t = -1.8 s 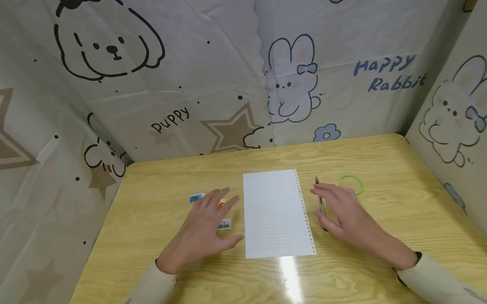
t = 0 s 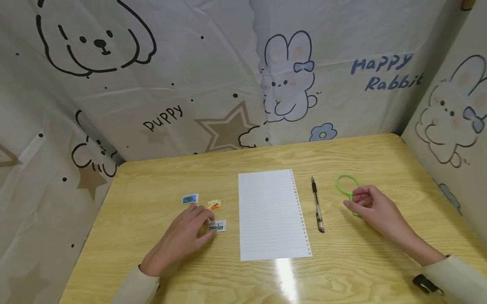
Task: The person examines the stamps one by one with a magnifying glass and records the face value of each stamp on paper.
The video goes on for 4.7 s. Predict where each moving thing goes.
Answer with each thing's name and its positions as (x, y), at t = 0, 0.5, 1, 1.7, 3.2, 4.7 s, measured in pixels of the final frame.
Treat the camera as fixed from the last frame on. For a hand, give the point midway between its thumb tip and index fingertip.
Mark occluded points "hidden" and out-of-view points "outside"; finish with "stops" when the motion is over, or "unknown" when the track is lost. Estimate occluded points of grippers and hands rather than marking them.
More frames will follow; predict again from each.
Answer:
green magnifying glass: (349, 191) (349, 191) (348, 191) (342, 192) (306, 195) (262, 207)
right hand: (346, 196) (348, 201) (350, 204) (347, 203) (316, 208) (276, 218)

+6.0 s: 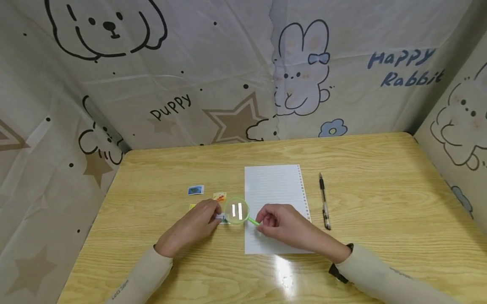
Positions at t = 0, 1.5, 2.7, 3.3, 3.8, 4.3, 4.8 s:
green magnifying glass: (243, 215) (240, 214) (274, 191) (292, 186) (308, 185) (326, 184) (337, 184)
right hand: (257, 225) (255, 224) (283, 206) (297, 203) (310, 201) (326, 199) (336, 199)

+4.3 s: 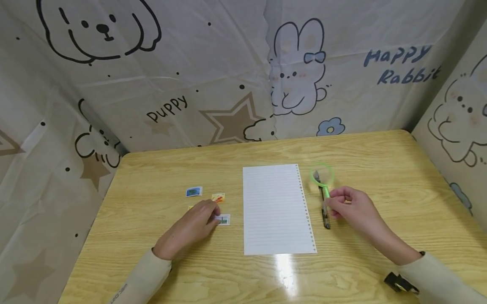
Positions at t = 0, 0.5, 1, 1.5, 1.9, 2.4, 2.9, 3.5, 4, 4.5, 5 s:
green magnifying glass: (324, 183) (335, 183) (343, 187) stops
left hand: (219, 217) (219, 217) (219, 217) (219, 217) (220, 217) (220, 217) (221, 217) (230, 212) (233, 210) (240, 207) (245, 206)
right hand: (324, 198) (335, 198) (342, 201) (344, 201) (342, 203) (344, 203) (343, 202) (345, 195) (338, 189) (325, 189) (319, 193)

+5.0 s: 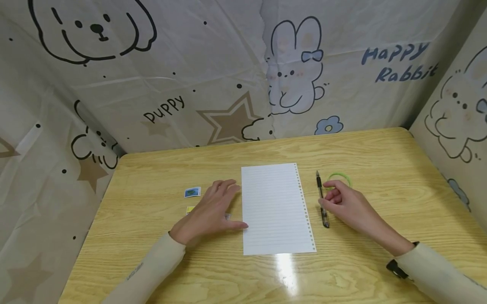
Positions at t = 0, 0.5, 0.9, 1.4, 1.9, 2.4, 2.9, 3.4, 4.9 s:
black pen: (322, 199) (322, 199) (322, 199) (322, 199) (321, 199) (324, 196) (320, 191) (327, 177) (326, 173)
right hand: (318, 192) (317, 193) (316, 192) (316, 193) (317, 192) (315, 187) (314, 181) (317, 179) (298, 171)

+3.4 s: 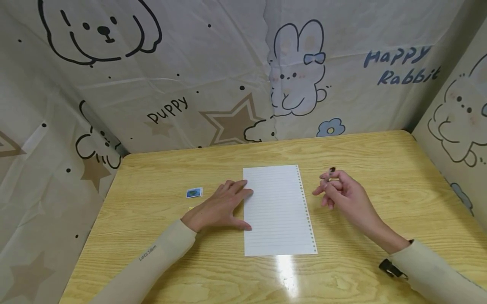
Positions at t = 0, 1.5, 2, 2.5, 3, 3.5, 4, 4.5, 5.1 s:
black pen: (329, 179) (328, 174) (310, 170) (291, 167) (280, 166) stops
right hand: (319, 180) (300, 173) (286, 171) (270, 170) (263, 169) stops

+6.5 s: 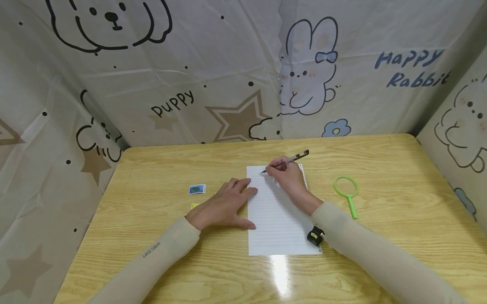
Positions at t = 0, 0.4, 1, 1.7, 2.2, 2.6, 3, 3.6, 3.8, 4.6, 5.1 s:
black pen: (285, 162) (285, 163) (291, 164) (299, 169) (299, 172) (310, 175) (316, 182) (325, 183) (327, 184) (324, 192) (323, 193)
right hand: (267, 167) (268, 164) (280, 160) (289, 164) (290, 167) (300, 170) (305, 176) (309, 182) (311, 184) (314, 197) (314, 197)

